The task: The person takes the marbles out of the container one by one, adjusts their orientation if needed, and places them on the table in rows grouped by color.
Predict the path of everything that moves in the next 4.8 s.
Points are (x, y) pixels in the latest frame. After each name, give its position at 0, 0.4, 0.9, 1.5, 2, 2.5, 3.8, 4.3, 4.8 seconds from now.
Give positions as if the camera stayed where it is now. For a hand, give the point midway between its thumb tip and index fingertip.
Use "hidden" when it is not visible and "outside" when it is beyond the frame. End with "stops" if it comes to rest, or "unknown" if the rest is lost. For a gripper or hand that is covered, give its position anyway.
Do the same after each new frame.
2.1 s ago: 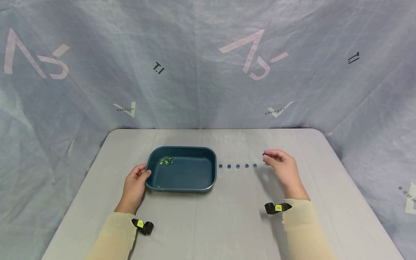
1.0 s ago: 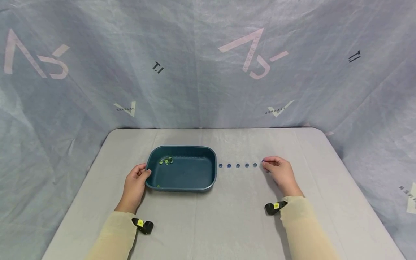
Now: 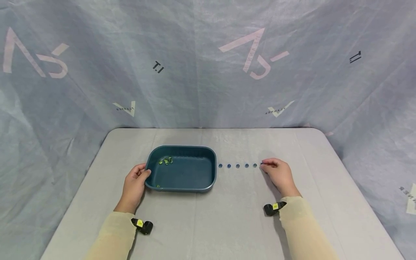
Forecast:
right hand: (263, 165) (263, 164) (264, 165) (264, 166) (264, 166) (269, 161) (194, 168) (180, 179) (173, 184)

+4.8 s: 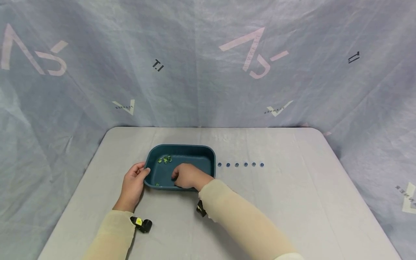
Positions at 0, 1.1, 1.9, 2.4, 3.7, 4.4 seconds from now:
yellow-green glass marble: (157, 185) (157, 184) (157, 184) (158, 180) (201, 169) (229, 163)
right hand: (172, 182) (157, 186) (158, 184) (158, 182) (201, 170) (229, 164)

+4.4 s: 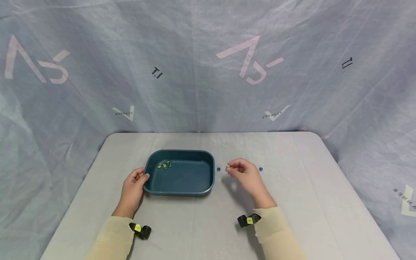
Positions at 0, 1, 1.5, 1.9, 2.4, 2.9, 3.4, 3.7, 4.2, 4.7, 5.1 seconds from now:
yellow-green glass marble: (228, 167) (219, 177) stops
right hand: (228, 168) (220, 180) (220, 180) (219, 180) (219, 181) (219, 180) (220, 180) (220, 180) (220, 173) (201, 167) (186, 161)

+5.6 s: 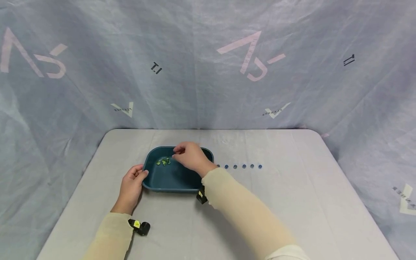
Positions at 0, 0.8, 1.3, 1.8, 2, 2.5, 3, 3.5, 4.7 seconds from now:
green glass marble: (168, 162) (168, 162) (168, 162) (169, 162) (169, 162) (167, 163) (167, 163) (181, 163) (236, 162)
right hand: (173, 155) (169, 160) (169, 163) (169, 165) (170, 166) (167, 167) (168, 166) (181, 165) (236, 163)

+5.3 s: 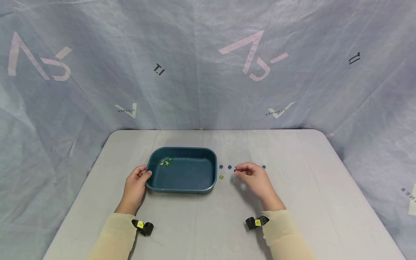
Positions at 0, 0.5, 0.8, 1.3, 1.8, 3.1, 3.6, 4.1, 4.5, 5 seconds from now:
right hand: (237, 171) (234, 176) (233, 177) (232, 178) (231, 177) (230, 178) (230, 178) (232, 177) (233, 175) (217, 169)

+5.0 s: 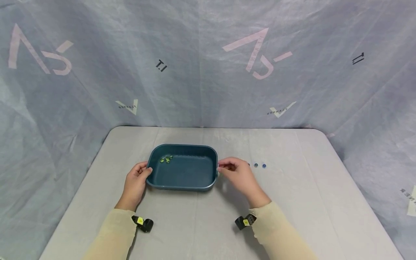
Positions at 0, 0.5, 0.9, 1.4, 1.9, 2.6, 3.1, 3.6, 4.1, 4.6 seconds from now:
right hand: (218, 167) (193, 170) (182, 160) (174, 158) (169, 160) (173, 159) (171, 160) (170, 162) (170, 165) (171, 166)

